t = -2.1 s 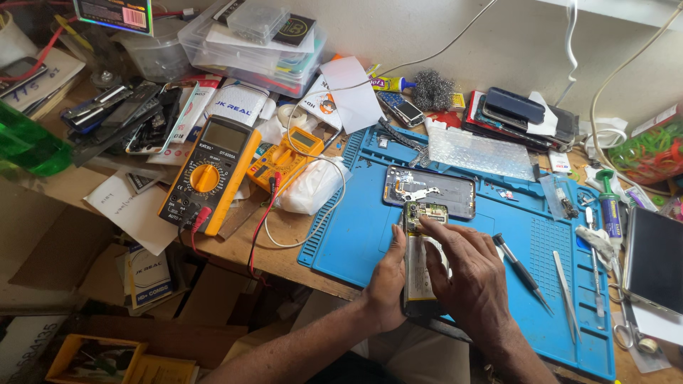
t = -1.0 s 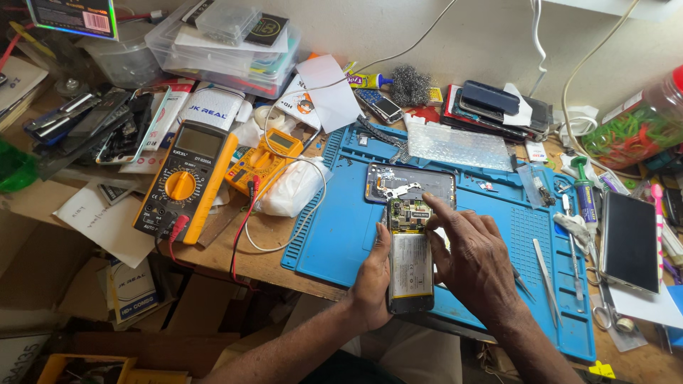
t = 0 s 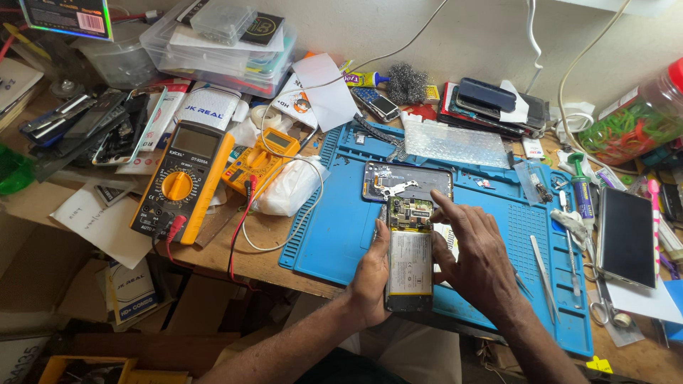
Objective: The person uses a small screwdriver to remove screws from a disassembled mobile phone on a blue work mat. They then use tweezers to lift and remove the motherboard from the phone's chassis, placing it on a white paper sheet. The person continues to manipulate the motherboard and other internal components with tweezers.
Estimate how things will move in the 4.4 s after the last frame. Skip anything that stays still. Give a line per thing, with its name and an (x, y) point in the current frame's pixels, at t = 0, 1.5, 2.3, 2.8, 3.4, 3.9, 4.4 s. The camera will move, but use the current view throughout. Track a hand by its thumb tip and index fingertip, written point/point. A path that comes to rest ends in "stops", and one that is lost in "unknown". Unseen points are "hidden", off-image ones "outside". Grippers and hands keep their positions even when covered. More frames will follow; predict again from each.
opened phone with exposed battery and motherboard: (410, 254) (417, 238) stops
silver tweezers: (543, 276) (543, 276) (530, 264) (494, 278) (478, 297) (485, 297) (485, 286)
left hand: (377, 219)/(432, 232) (414, 274)/(426, 209) (410, 265)/(417, 212) (411, 265)/(415, 220) stops
right hand: (434, 238)/(436, 191) (559, 284)/(561, 257) (502, 275)/(530, 255) (464, 277)/(475, 267) (450, 285)/(464, 280) (459, 282)/(469, 275) (459, 280)/(466, 270)

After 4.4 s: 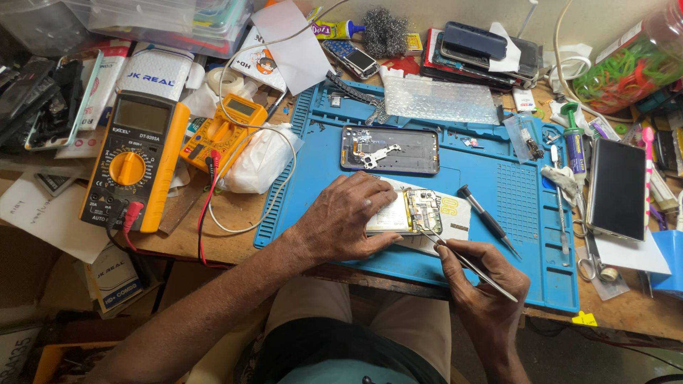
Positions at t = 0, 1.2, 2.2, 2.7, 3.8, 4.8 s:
silver tweezers: (470, 266) (453, 274) (563, 270) (550, 223) stops
left hand: (394, 240)/(392, 196) (397, 236)/(392, 194) (401, 221)/(396, 205) (398, 213)/(394, 206) (387, 220)/(387, 206) (369, 211)/(372, 210)
right hand: (443, 253)/(450, 243) (429, 258)/(434, 245) (535, 244)/(537, 236) (518, 225)/(530, 216) (542, 172)/(542, 160) outside

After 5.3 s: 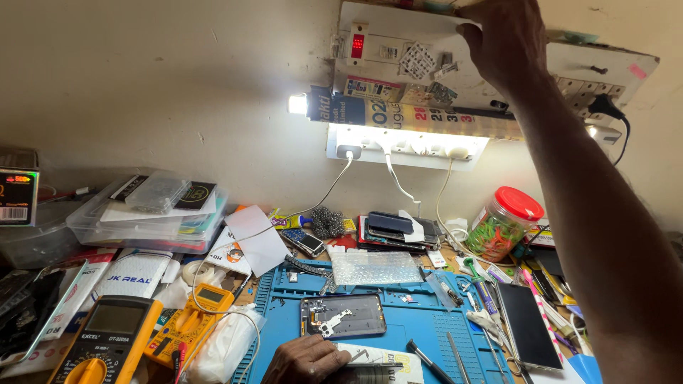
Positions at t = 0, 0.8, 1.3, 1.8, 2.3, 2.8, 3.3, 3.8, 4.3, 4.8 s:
opened phone with exposed battery and motherboard: (365, 371) (361, 382) (364, 366) (363, 370) (367, 371) (368, 368) (367, 364) (365, 363) (367, 364) (369, 351)
left hand: (341, 362)/(346, 356) (345, 381)/(344, 367) (355, 376)/(350, 357) (349, 380)/(345, 362) (356, 381)/(351, 361) (355, 378)/(350, 360) (355, 379)/(353, 358) (356, 378)/(353, 356) (356, 376)/(354, 356) (350, 373)/(361, 355)
right hand: (465, 33)/(469, 18) outside/(513, 13) (423, 352)/(421, 333) (405, 310)/(397, 303) (405, 312)/(406, 314) (409, 313)/(402, 304) (413, 366)/(411, 355) (410, 373)/(408, 358) (421, 366)/(419, 356) (433, 365)/(429, 344)

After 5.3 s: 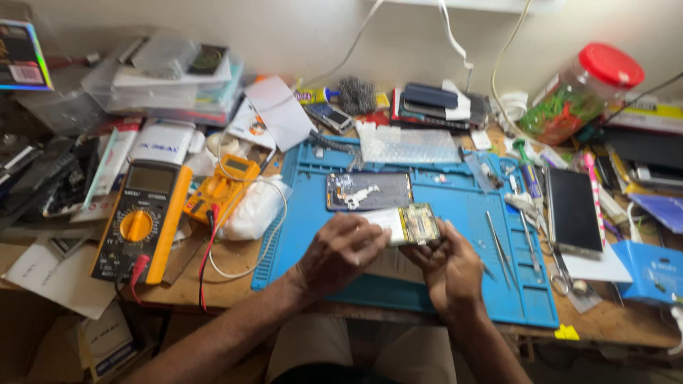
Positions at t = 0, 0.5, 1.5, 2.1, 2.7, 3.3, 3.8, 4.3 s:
opened phone with exposed battery and motherboard: (395, 227) (383, 251) (376, 246) (373, 244) (372, 241) (356, 223) (369, 236) (377, 253)
left hand: (374, 247)/(387, 229) (388, 238)/(396, 213) (380, 237)/(376, 208) (376, 231)/(372, 205) (375, 229)/(371, 201) (355, 210)/(354, 188) (368, 223)/(370, 197) (384, 243)/(390, 221)
right hand: (447, 228)/(421, 219) (434, 210)/(413, 214) (409, 222)/(410, 210) (416, 219)/(411, 210) (416, 217)/(409, 210) (423, 196)/(422, 183) (414, 189)/(409, 178) (462, 246)/(461, 227)

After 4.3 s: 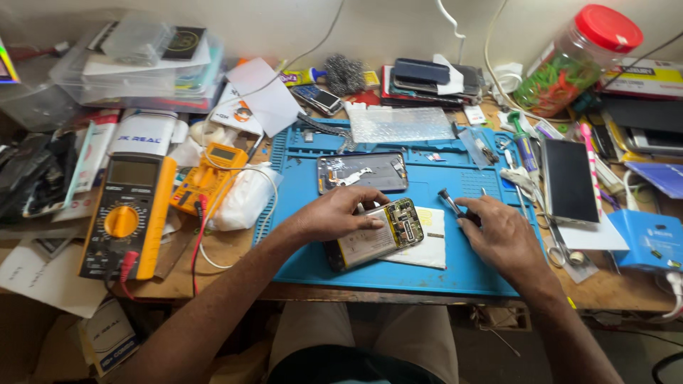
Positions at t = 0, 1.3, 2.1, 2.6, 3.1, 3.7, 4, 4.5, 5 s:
opened phone with exposed battery and motherboard: (374, 236) (378, 222) (381, 217) (380, 217) (380, 217) (380, 218) (383, 218) (378, 218) (381, 224)
silver tweezers: (483, 192) (483, 192) (476, 239) (464, 237) (458, 240) (455, 244) (460, 232) (497, 210) (500, 213)
left hand: (380, 226)/(386, 203) (379, 256)/(403, 224) (375, 250)/(392, 230) (374, 250)/(393, 228) (375, 249)/(393, 228) (375, 249)/(393, 228) (378, 249)/(396, 228) (376, 251)/(391, 229) (378, 261)/(395, 226)
right hand: (460, 224)/(459, 204) (510, 221)/(510, 190) (449, 245)/(463, 234) (437, 244)/(450, 232) (434, 245)/(446, 236) (430, 248)/(440, 241) (434, 244)/(440, 236) (492, 213)/(501, 232) (598, 231)/(601, 222)

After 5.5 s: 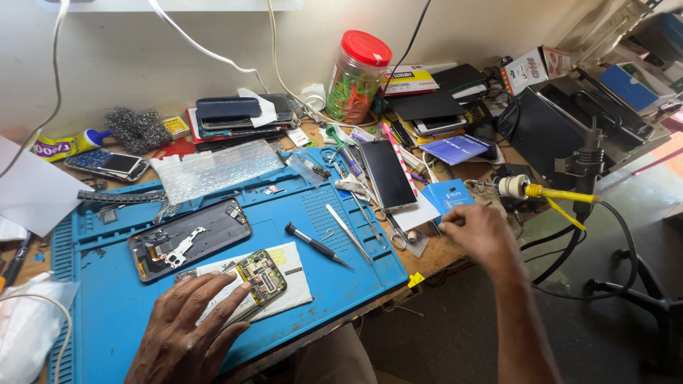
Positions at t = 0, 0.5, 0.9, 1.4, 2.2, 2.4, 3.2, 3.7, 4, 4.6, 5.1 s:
opened phone with exposed battery and motherboard: (237, 288) (234, 295) (256, 269) (226, 300) (215, 296) (215, 296) (215, 297) (224, 298) (236, 289) (235, 291) (241, 289)
long steel scalpel-like pry tool: (396, 226) (434, 255) (482, 265) (453, 305) (338, 297) (333, 296) (323, 334) (310, 353) (309, 355) (320, 346) (320, 348)
left hand: (244, 328)/(243, 289) (243, 328)/(243, 289) (270, 301)/(269, 258) (270, 364)/(270, 333) (234, 321)/(203, 269) (233, 325)/(201, 270) (234, 320)/(202, 274) (240, 326)/(214, 269) (257, 312)/(233, 255) (261, 304)/(233, 257) (257, 305)/(238, 262)
right hand: (447, 225)/(448, 222) (443, 269)/(455, 252) (478, 264)/(483, 245) (434, 269)/(435, 261) (301, 300)/(295, 285) (296, 300)/(290, 286) (287, 320)/(279, 306) (286, 331)/(280, 317) (284, 330)/(277, 317) (294, 327)/(290, 307) (295, 329)/(292, 309)

